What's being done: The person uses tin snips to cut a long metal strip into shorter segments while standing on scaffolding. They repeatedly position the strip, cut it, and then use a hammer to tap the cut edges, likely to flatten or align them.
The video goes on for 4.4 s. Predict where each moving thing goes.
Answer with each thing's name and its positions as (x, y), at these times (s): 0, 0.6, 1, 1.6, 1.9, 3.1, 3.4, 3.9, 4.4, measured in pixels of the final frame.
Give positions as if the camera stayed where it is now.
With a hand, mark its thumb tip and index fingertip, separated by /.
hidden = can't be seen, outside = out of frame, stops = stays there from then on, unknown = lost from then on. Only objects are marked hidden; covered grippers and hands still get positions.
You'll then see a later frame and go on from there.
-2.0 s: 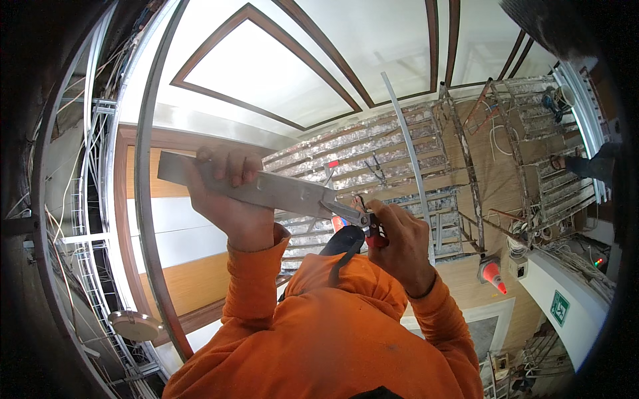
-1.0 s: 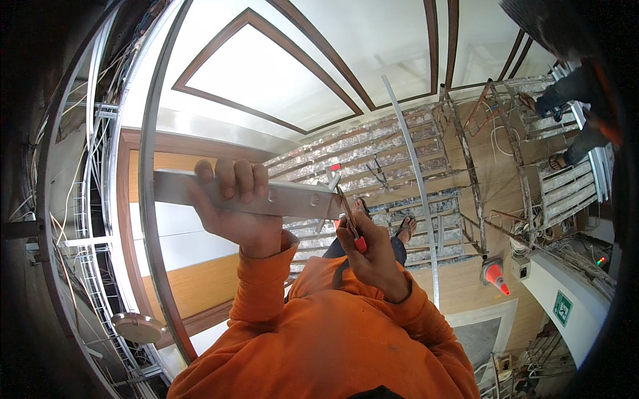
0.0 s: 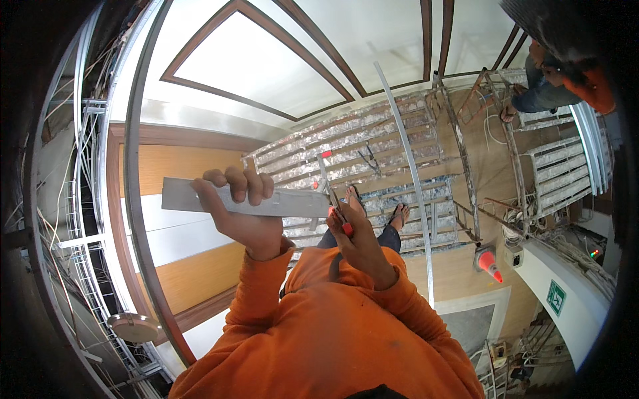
short metal channel with cut tabs: (250, 199) (249, 205) (245, 203) (269, 190) (278, 195) (243, 191) (228, 206) (236, 211) (251, 210)
red-handled tin snips: (339, 213) (341, 214) (336, 218) (339, 267) (336, 273) (334, 266) (323, 241) (340, 240) (352, 236)
left hand: (191, 184)/(221, 183) (193, 197)/(227, 193) (186, 194)/(213, 189) (234, 138)/(259, 148) (250, 138)/(273, 152) (200, 148)/(218, 157) (168, 183)/(187, 191) (168, 188)/(192, 200) (177, 188)/(207, 199)
right hand: (330, 218)/(333, 211) (328, 221)/(330, 223) (327, 224)/(328, 219) (338, 283)/(339, 279) (334, 288)/(339, 283) (325, 275)/(328, 268) (310, 251)/(307, 238) (326, 251)/(327, 243) (336, 247)/(343, 237)

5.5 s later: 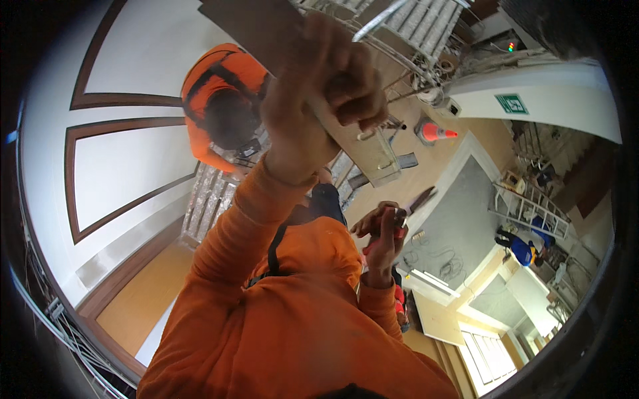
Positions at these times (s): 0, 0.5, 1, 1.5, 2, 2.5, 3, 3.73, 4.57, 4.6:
short metal channel with cut tabs: (312, 85) (241, 151) (215, 187) (212, 180) (217, 183) (204, 191) (214, 223) (286, 255) (185, 258) (182, 257)
red-handled tin snips: (403, 215) (381, 182) (267, 172) (238, 139) (242, 130) (223, 140) (252, 195) (335, 206) (231, 248) (230, 247)
left hand: (292, 18)/(334, 68) (237, 120)/(249, 138) (233, 197)/(234, 191) (228, 198)/(221, 180) (229, 189)/(228, 173) (225, 200)/(214, 182) (232, 230)/(233, 243) (290, 269)/(285, 269) (183, 243)/(165, 235) (176, 244)/(159, 237)
right hand: (389, 211)/(377, 206) (366, 181)/(366, 164) (235, 197)/(237, 148) (209, 191)/(207, 137) (233, 172)/(221, 136) (224, 186)/(209, 149) (257, 209)/(239, 192) (337, 214)/(330, 207) (231, 264)/(224, 252) (232, 267)/(224, 254)

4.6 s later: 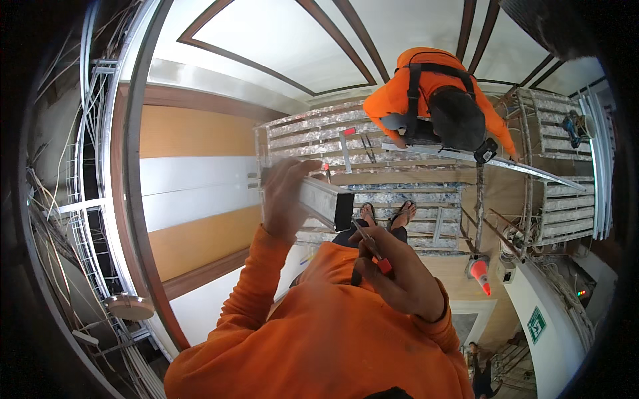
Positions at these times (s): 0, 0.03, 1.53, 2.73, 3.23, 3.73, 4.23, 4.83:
short metal channel with cut tabs: (310, 196) (311, 194) (342, 199) (333, 193) (341, 184) (325, 180) (326, 172) (295, 170)
red-handled tin snips: (372, 250) (374, 250) (393, 276) (392, 270) (378, 269) (371, 264) (371, 259) (396, 283)
left hand: (318, 180)/(318, 164) (314, 176)/(314, 160) (349, 206)/(367, 202) (337, 200)/(369, 194) (343, 192)/(377, 200) (328, 193)/(362, 195) (334, 185)/(358, 186) (303, 173)/(331, 161)
right hand: (362, 261)/(361, 242) (360, 264)/(359, 244) (383, 291)/(388, 282) (387, 282)/(399, 266) (370, 288)/(367, 277) (361, 280)/(366, 263) (361, 273)/(369, 256) (388, 295)/(384, 270)

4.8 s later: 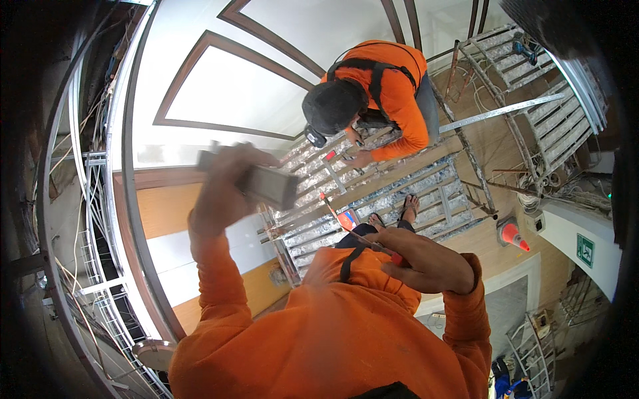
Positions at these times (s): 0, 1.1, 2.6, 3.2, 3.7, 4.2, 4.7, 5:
short metal channel with cut tabs: (252, 180) (304, 185) (336, 242) (371, 275) (398, 261) (375, 252) (389, 251) (395, 246)
red-handled tin snips: (385, 252) (386, 203) (373, 243) (393, 276) (415, 270) (388, 267) (391, 247) (402, 235)
left hand: (262, 182)/(274, 161) (321, 204)/(325, 163) (340, 244)/(354, 241) (360, 309)/(360, 311) (388, 316)/(394, 316) (369, 298)/(369, 297) (395, 253)/(396, 250) (394, 246)/(394, 238)
right hand: (383, 267)/(367, 243) (338, 216)/(361, 177) (368, 262)/(369, 239) (386, 286)/(391, 276) (403, 280)/(413, 268) (383, 271)/(387, 260) (387, 256)/(390, 247) (397, 240)/(402, 233)

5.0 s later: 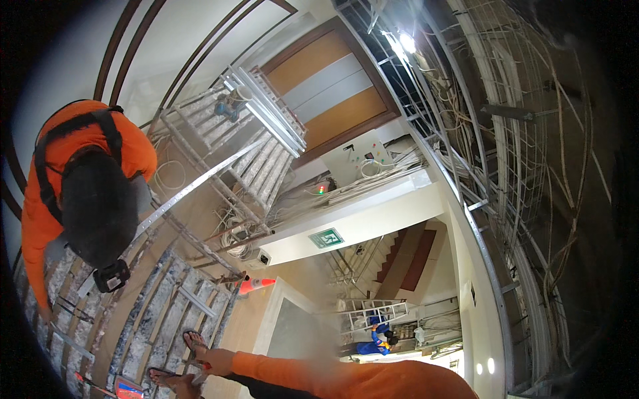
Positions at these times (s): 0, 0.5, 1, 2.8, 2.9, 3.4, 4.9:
short metal channel with cut tabs: (198, 380) hidden hidden (158, 342) (156, 342) (155, 338) (147, 344)
red-handled tin snips: (202, 365) hidden hidden (193, 292) (189, 293) (185, 291) (178, 293)
short plain metal channel: (198, 302) (198, 302) (198, 302) (198, 302) (198, 302) (194, 306) (180, 312)
left hand: (197, 380)/(188, 374) (176, 379)/(165, 364) (158, 347)/(154, 337) (159, 359)/(149, 346) (159, 356)/(148, 343) (164, 354)/(152, 340) (155, 346)/(138, 336)
right hand: (205, 374)/(198, 363) (201, 371)/(196, 365) (172, 342)/(164, 333) (191, 299)/(194, 288) (188, 303)/(191, 289) (186, 303)/(186, 290) (174, 306)/(176, 287)

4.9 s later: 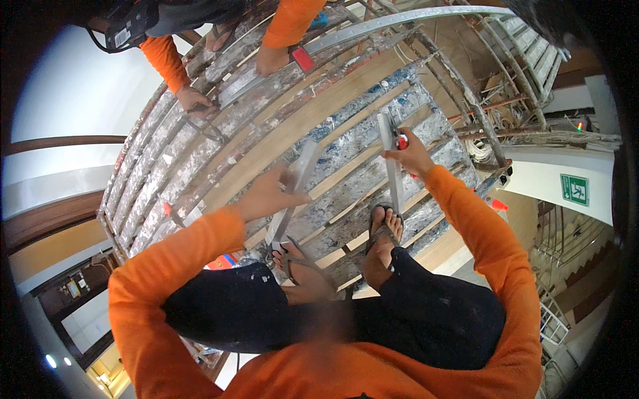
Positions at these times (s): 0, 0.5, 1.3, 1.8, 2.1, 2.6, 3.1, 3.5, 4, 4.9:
red-handled tin snips: (399, 139) (400, 149) (432, 148) (454, 248) (432, 243) (423, 239) (416, 233) (413, 234) (424, 237) (426, 236)
short plain metal channel: (390, 163) (395, 170) (383, 151) (390, 131) (392, 136) (381, 136) (388, 149) (386, 150) (391, 150) (395, 150)
left hand: (307, 201)/(289, 177) (307, 201)/(295, 173) (378, 128)/(400, 143) (359, 105)/(402, 112) (362, 107)/(412, 119) (352, 107)/(400, 119) (366, 120)/(408, 138) (366, 120)/(408, 138) (372, 125)/(418, 145) (366, 113)/(408, 139)
right hand: (384, 154)/(399, 130) (385, 168)/(394, 138) (431, 133)/(425, 131) (455, 257)/(429, 242) (425, 250)/(410, 248) (416, 250)/(407, 246) (408, 243)/(407, 248) (403, 249)/(394, 237) (415, 258)/(406, 241) (418, 255)/(409, 239)

